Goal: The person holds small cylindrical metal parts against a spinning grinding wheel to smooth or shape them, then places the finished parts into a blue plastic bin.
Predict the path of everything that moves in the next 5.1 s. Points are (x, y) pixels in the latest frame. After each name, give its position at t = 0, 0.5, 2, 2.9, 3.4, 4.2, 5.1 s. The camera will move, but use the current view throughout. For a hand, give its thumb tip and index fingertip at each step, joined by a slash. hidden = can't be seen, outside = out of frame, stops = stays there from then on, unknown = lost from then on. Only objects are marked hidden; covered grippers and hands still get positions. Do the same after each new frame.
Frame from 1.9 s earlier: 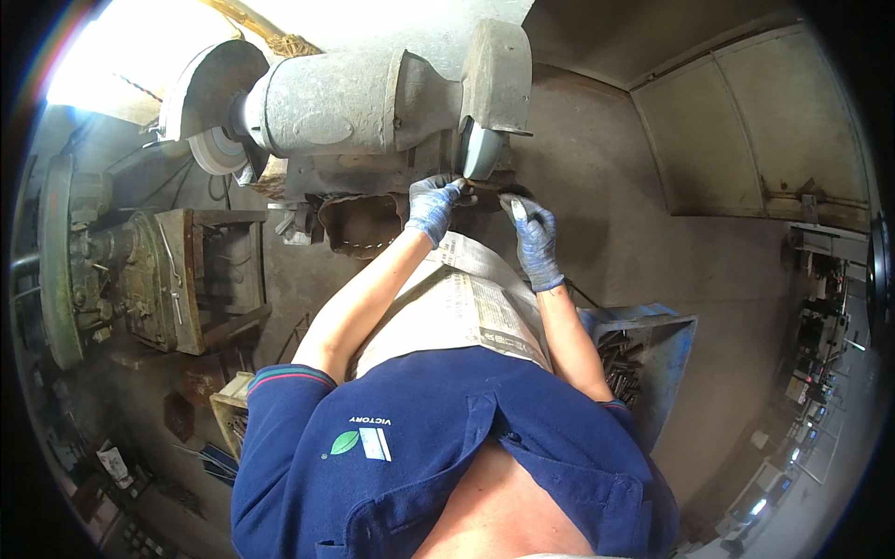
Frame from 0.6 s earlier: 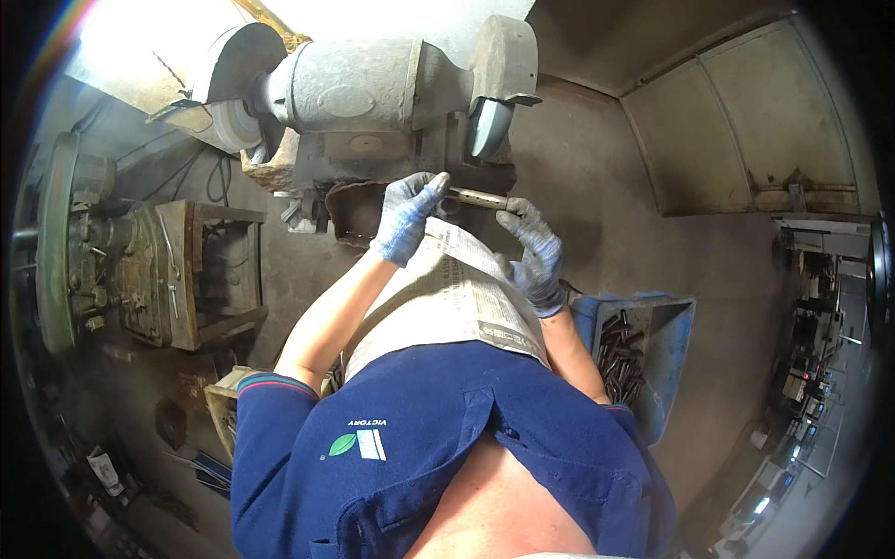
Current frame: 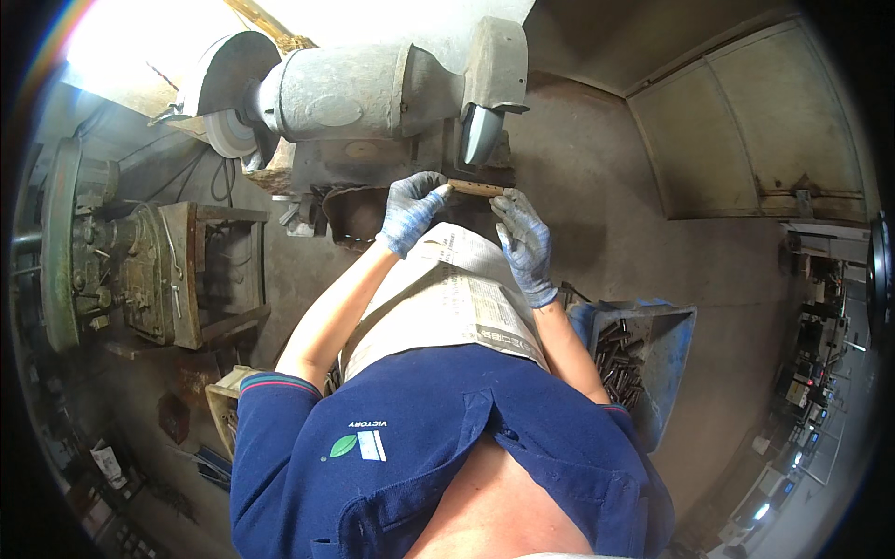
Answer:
small metal tube with holes: (475, 189) (473, 172) (473, 205) (615, 386) hidden hidden hidden
left hand: (448, 187)/(451, 184) (452, 170)/(456, 170) (441, 203)/(447, 196) (410, 246)/(415, 240) (309, 320)/(310, 316) (298, 449)/(294, 445) (455, 309)/(476, 311)
right hand: (497, 223)/(496, 203) (497, 193)/(494, 185) (480, 257)/(495, 223) (604, 376)/(620, 371) (524, 290)/(519, 279) (536, 331)/(525, 320) (539, 373)/(543, 331)

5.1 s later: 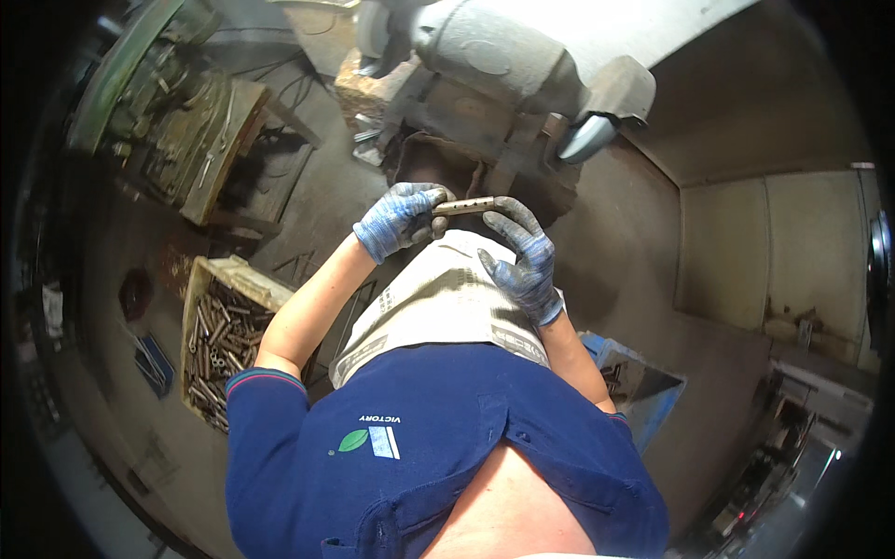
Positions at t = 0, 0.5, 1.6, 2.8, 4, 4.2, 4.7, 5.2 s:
small metal tube with holes: (464, 205) (543, 212) (565, 179) (541, 161) (566, 182) (562, 178) (559, 175) (555, 175)
left hand: (440, 190)/(452, 202) (510, 188)/(512, 193) (549, 169)/(551, 168) (525, 150)/(528, 151) (544, 168)/(544, 168) (539, 167)/(540, 164) stops
right hand: (481, 251)/(491, 217) (560, 240)/(558, 226) (575, 203)/(578, 195) (558, 187)/(554, 177) (567, 221)/(578, 203) (568, 215)/(575, 198) (571, 201)/(574, 191) (566, 197)/(567, 191)

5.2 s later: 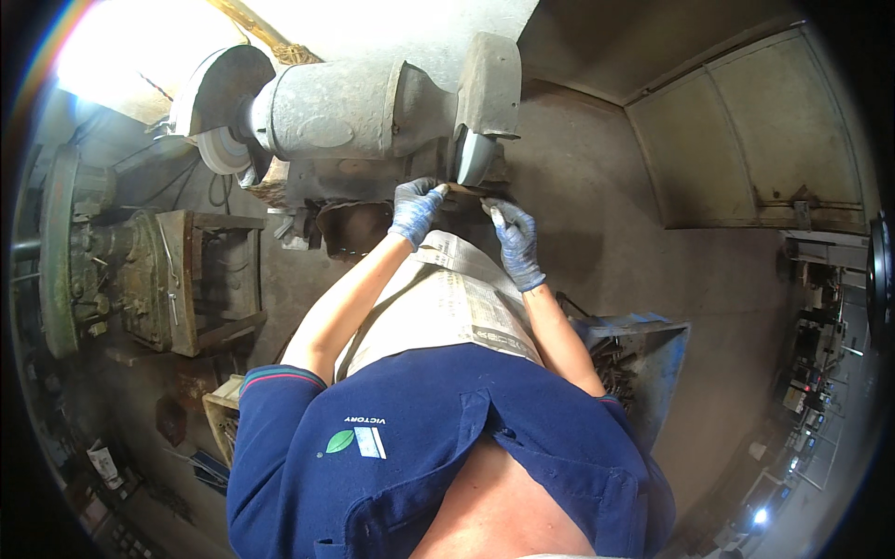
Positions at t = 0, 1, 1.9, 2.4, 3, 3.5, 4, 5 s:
small metal tube with holes: (467, 191) (456, 207) (619, 405) hidden hidden hidden hidden hidden
small metal tube with holes: hidden hidden hidden hidden hidden hidden (261, 365) (449, 260)
left hand: (446, 185)/(449, 188) (426, 208)/(429, 201) (401, 268)/(405, 263) (282, 366)/(283, 360) (271, 421)/(266, 421) (276, 421)/(272, 420) (244, 386)/(245, 378) (422, 258)/(432, 249)
right hand: (487, 211)/(486, 203) (472, 251)/(479, 221) (614, 391)/(622, 386) (507, 296)/(501, 287) (484, 283)/(480, 273) (476, 293)/(471, 283) (418, 351)/(396, 323) (462, 305)/(474, 280)

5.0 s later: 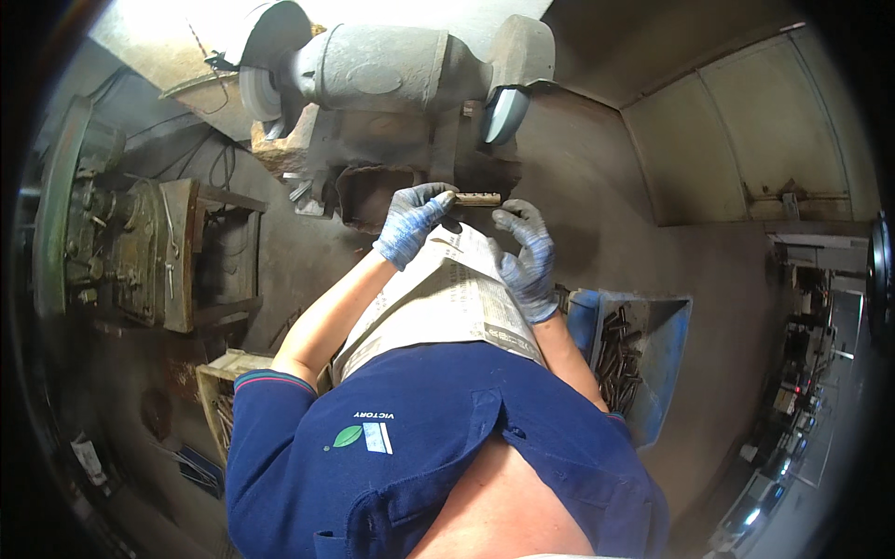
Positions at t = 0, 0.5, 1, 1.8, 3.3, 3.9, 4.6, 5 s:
small metal tube with holes: (475, 198) (494, 189) (492, 164) (469, 150) (484, 168) (492, 162) (478, 152) (497, 157)
left hand: (451, 196)/(457, 194) (468, 178)/(473, 177) (468, 162)/(472, 160) (450, 148)/(453, 146) (450, 160)/(456, 165) (464, 161)/(464, 158) (460, 149)/(463, 151) (475, 150)/(477, 154)
right hand: (487, 237)/(498, 214) (514, 216)/(511, 202) (511, 189)/(513, 176) (491, 168)/(491, 163) (501, 226)/(509, 185) (507, 199)/(511, 178) (497, 175)/(498, 165) (514, 175)/(510, 170)

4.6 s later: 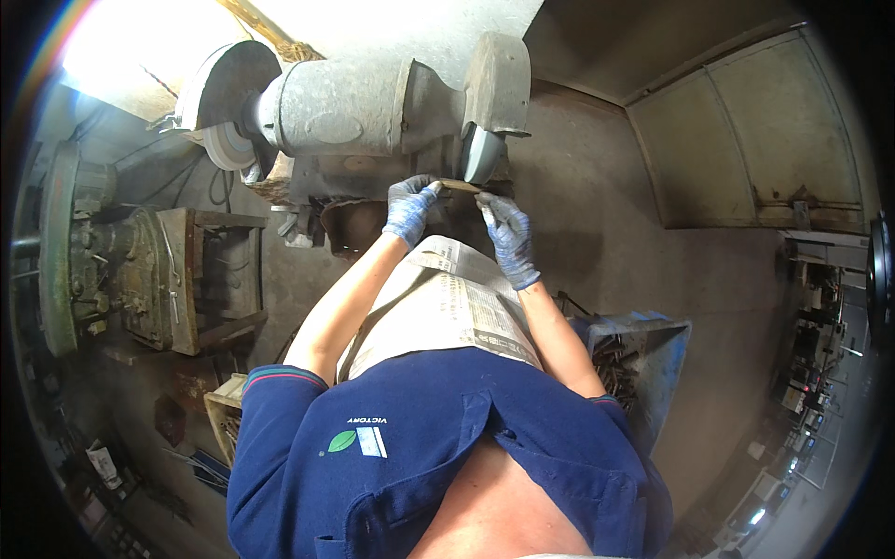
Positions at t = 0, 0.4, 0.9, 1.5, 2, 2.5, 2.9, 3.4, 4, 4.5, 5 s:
small metal tube with holes: (460, 186) (482, 189) (446, 182) (502, 260) (581, 325) hidden hidden hidden hidden hidden hidden
small metal tube with holes: hidden hidden hidden hidden hidden hidden hidden hidden (250, 418) (356, 330) (432, 272)
left hand: (441, 184)/(445, 186) (458, 182)/(461, 185) (426, 180)/(430, 180) (468, 250)/(475, 237) (482, 270)/(485, 261) (372, 301)/(377, 300) (259, 408)/(260, 405) (265, 408)/(260, 407) (248, 422)/(245, 420) (335, 339)/(325, 321) (408, 280)/(407, 263)
right hand: (481, 211)/(482, 200) (501, 207)/(497, 202) (473, 205)/(466, 193) (497, 316)/(521, 283) (559, 375)/(590, 347) (575, 345)/(574, 335) (488, 300)/(483, 289) (495, 300)/(490, 288) (488, 306)/(483, 295) (400, 367)/(387, 340) (448, 312)/(457, 285)

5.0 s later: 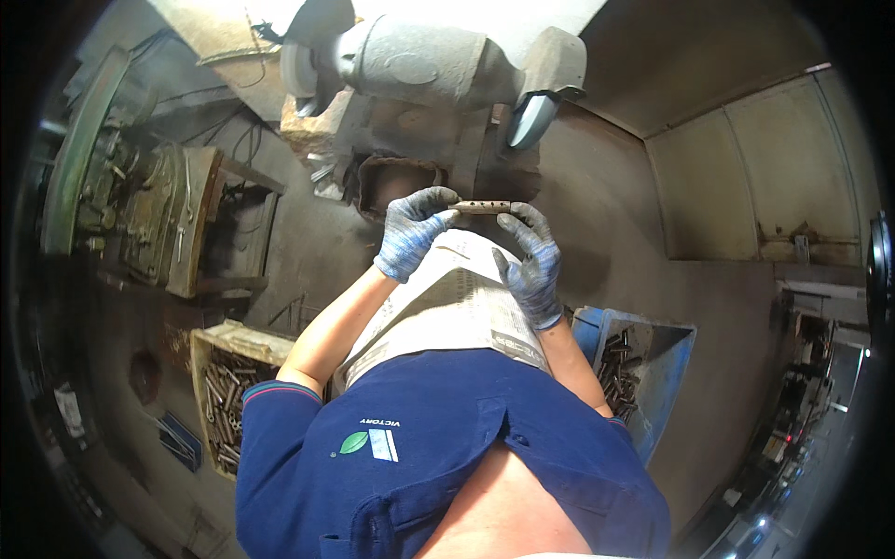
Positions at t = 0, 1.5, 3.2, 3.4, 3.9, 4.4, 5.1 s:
small metal tube with holes: (481, 207) (527, 164) (506, 167) (511, 166) (514, 174) (519, 169) (526, 164)
left hand: (455, 214)/(456, 199) (509, 158)/(513, 158) (474, 163)/(477, 161) (478, 160)/(483, 160) (485, 149)/(484, 160) (494, 162)/(494, 161) (506, 158)/(507, 159)
right hand: (491, 246)/(504, 219) (545, 184)/(543, 177) (516, 208)/(527, 181) (520, 216)/(534, 183) (516, 226)/(530, 190) (533, 204)/(536, 183) (541, 184)/(541, 177)

